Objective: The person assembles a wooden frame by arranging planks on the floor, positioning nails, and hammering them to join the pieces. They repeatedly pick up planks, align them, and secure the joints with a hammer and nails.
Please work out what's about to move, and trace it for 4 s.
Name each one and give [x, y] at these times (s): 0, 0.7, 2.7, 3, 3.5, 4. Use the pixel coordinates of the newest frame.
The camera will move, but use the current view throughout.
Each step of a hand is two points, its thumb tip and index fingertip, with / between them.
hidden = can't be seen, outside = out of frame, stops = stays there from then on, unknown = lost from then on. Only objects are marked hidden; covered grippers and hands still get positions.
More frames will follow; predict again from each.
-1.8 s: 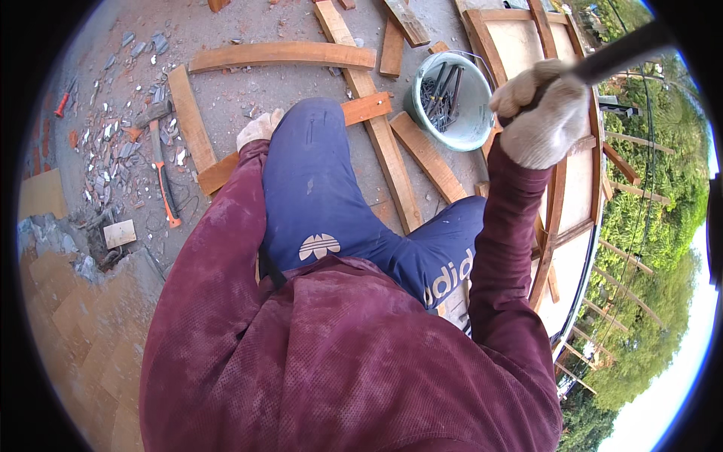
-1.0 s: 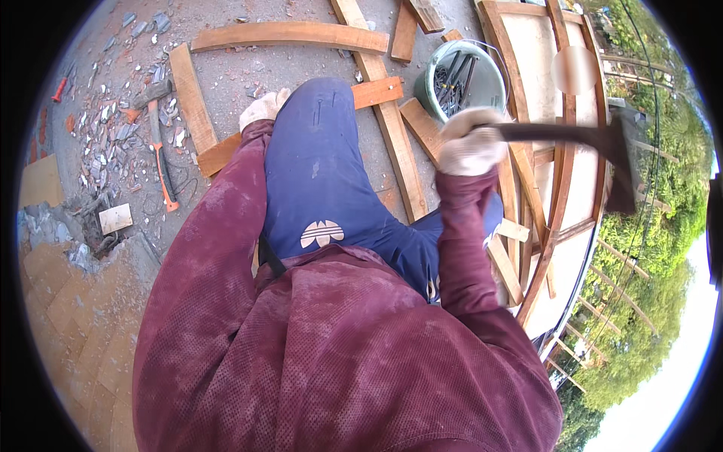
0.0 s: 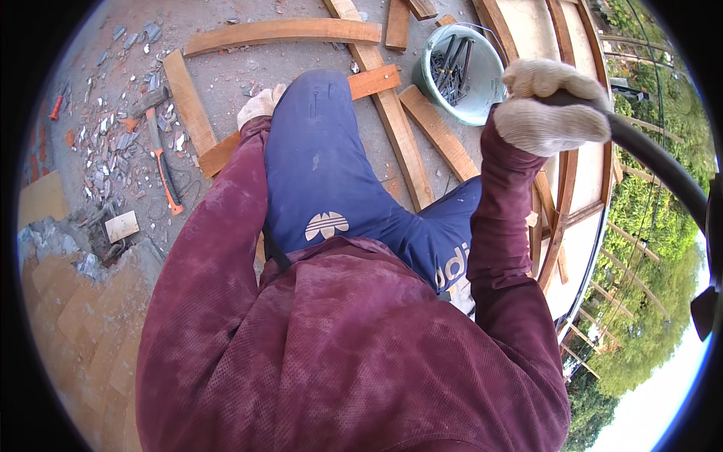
dark metal hammer: [667, 167] [414, 114] [460, 200] [465, 195] stops
curved reddish plank: [282, 32] [282, 32] outside [363, 16] outside outside
left hand: [282, 85]/[273, 100] [288, 84]/[280, 98] outside outside/[360, 2] outside outside
right hand: [560, 96]/[541, 69] [417, 144]/[423, 151] [467, 230]/[469, 219] [476, 223]/[475, 211] [482, 220]/[482, 211] [481, 222]/[482, 211]

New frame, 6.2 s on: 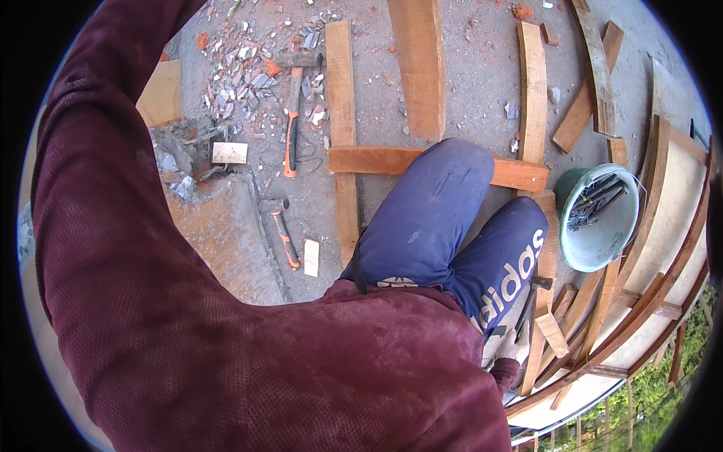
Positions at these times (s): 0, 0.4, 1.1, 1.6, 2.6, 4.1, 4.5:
dark metal hammer: [529, 307] [527, 303] [527, 311] [530, 331] [448, 144] [475, 141] [466, 145]
curved reddish plank: [418, 40] [318, 25] [358, 50] [361, 57] [385, 42] stops
long tan plank: [343, 141] [343, 141] [343, 141] [343, 141] [351, 109] [354, 155] [344, 174]
left hand: outside outside [343, 8]/[369, 8] [345, 8]/outside [362, 185]/[347, 170] [374, 212]/[344, 189] [373, 193]/[331, 174]
right hand: [514, 330]/[525, 321] [510, 328]/[522, 320] [512, 325]/[528, 315] [515, 362]/[526, 345] [476, 203]/[479, 163] [476, 157]/[467, 133] [477, 180]/[482, 150]

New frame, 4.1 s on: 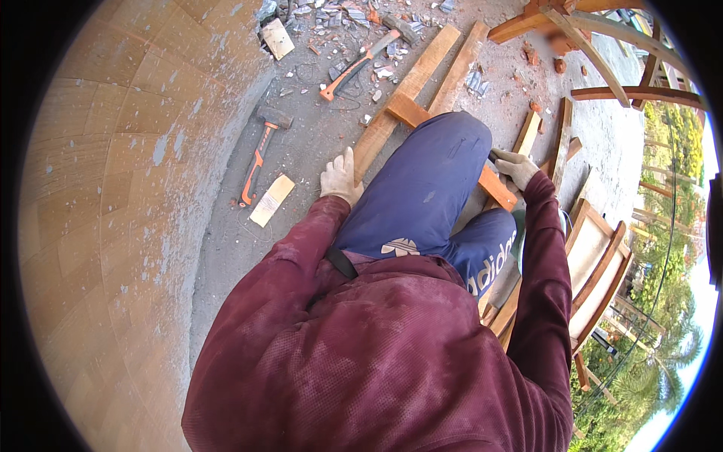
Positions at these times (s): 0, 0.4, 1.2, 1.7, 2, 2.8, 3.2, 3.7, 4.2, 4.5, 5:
dark metal hammer: [495, 156] [494, 154] [507, 238] [501, 226] [493, 251] [438, 321] [437, 314] [434, 322] stops
short pale plank: [479, 345] [479, 345] [479, 345] [479, 345] [479, 345] [479, 345] [479, 345] [479, 345] [512, 342] [571, 190] [526, 161]
orange-red straight plank: [416, 115] [416, 115] [456, 155] [457, 154] [460, 158] [461, 157] [453, 146] [453, 158] [449, 163] [463, 167] [463, 167]
long tan plank: [386, 121] [380, 127] [422, 95] stops
left hand: [357, 182]/[346, 147] [383, 160]/[355, 123] [390, 107]/[371, 97] [388, 105]/[376, 93] [390, 111]/[375, 99] [389, 110]/[383, 101] [369, 90]/[358, 75] [374, 101]/[365, 91] [371, 86]/[360, 94] [375, 83]/[361, 85] [381, 93]/[366, 91]
right hand: [499, 163]/[490, 150] [501, 176]/[500, 163] [496, 258]/[501, 251] [492, 244]/[500, 232] [475, 273]/[489, 264] [419, 333]/[422, 326] [414, 328]/[417, 321] [448, 327]/[440, 339] [499, 334]/[507, 347] [543, 200]/[570, 200] [506, 184]/[528, 173]

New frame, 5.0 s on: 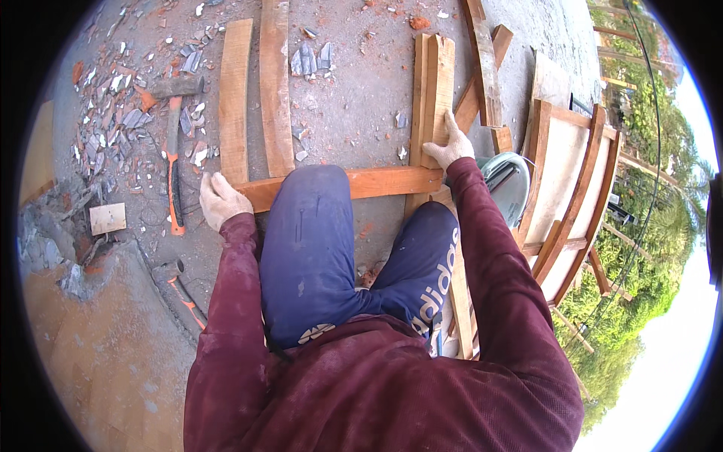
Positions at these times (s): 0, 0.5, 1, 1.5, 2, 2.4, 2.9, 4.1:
short pale plank: [439, 99] [442, 100] [441, 104] [438, 102] [522, 297] [435, 301] [444, 293] hidden
weathered gray-stained plank: [483, 56] [483, 56] [483, 56] hidden hidden hidden hidden [457, 76]
left hand: [217, 174]/[206, 175] [221, 174]/[213, 174] [220, 175]/[212, 175] [214, 178]/[208, 179] [202, 157]/[196, 158] [191, 156]/[190, 155] [194, 195]/[196, 188] [236, 149]/[211, 153]
right hand: [426, 145]/[450, 111] [428, 137]/[455, 111] [443, 81]/[465, 57] [436, 63]/[459, 34] [540, 286]/[570, 277] [426, 312]/[441, 295] [496, 250]/[503, 246] [440, 109]/[456, 103]

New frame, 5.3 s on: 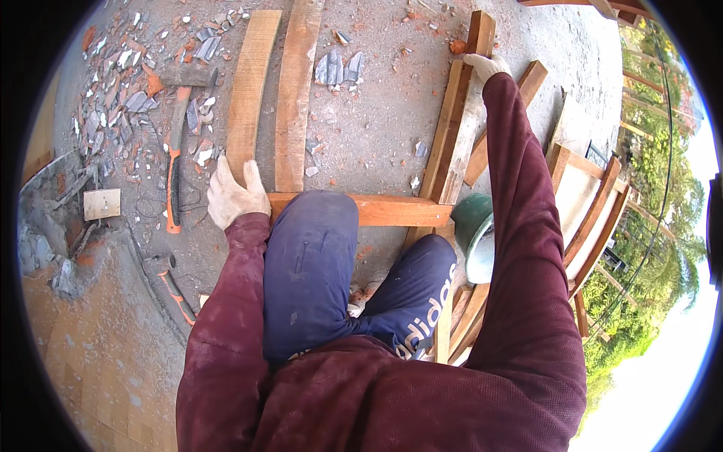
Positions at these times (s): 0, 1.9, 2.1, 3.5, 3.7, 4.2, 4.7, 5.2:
weathered gray-stained plank: [467, 107] [455, 141] [455, 141] [477, 98] [478, 95] [480, 93] stops
steel nail: hidden hidden hidden [493, 77] [479, 57] [469, 58] [468, 53] hidden
left hand: [250, 162]/[221, 156] [247, 156]/[216, 151] [234, 154]/[206, 151] [476, 173]/[475, 163] [475, 168]/[477, 154] stops
right hand: [463, 57]/[471, 59] [506, 241]/[500, 234] [470, 235]/[470, 233] [501, 78]/[502, 76] [483, 52]/[485, 53] [477, 54]/[478, 56] [474, 48]/[475, 52] [524, 44]/[522, 42]

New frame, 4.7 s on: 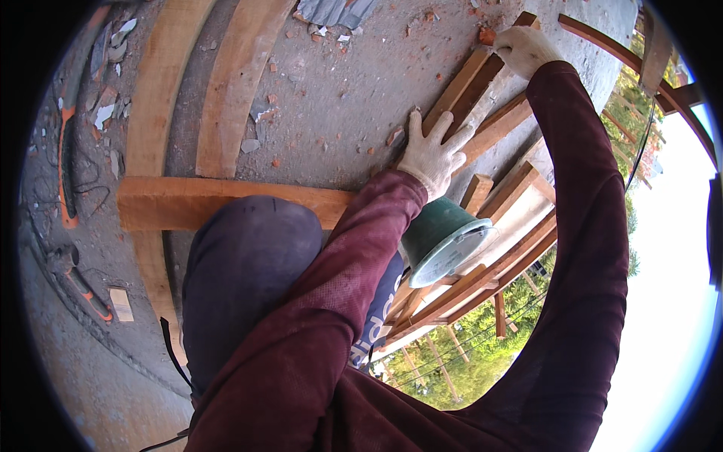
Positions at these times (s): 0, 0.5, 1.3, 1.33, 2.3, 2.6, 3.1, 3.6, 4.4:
weathered gray-stained plank: [483, 93] [484, 87] [497, 90] [504, 89] hidden hidden hidden hidden hidden
steel nail: [493, 47] hidden hidden hidden [671, 381] [527, 275] [382, 194] [379, 203] [375, 206]
left hand: [449, 170]/[458, 154] [448, 167]/[458, 152] [508, 87]/[494, 48] [522, 87]/[505, 44] unknown
right hand: [504, 46]/[501, 50] [561, 71]/[556, 66] [508, 105]/[510, 81] [511, 111]/[514, 82] [554, 448]/[667, 343] [447, 244]/[457, 206] [350, 227]/[366, 196] [353, 245]/[363, 207] [353, 255]/[358, 214]

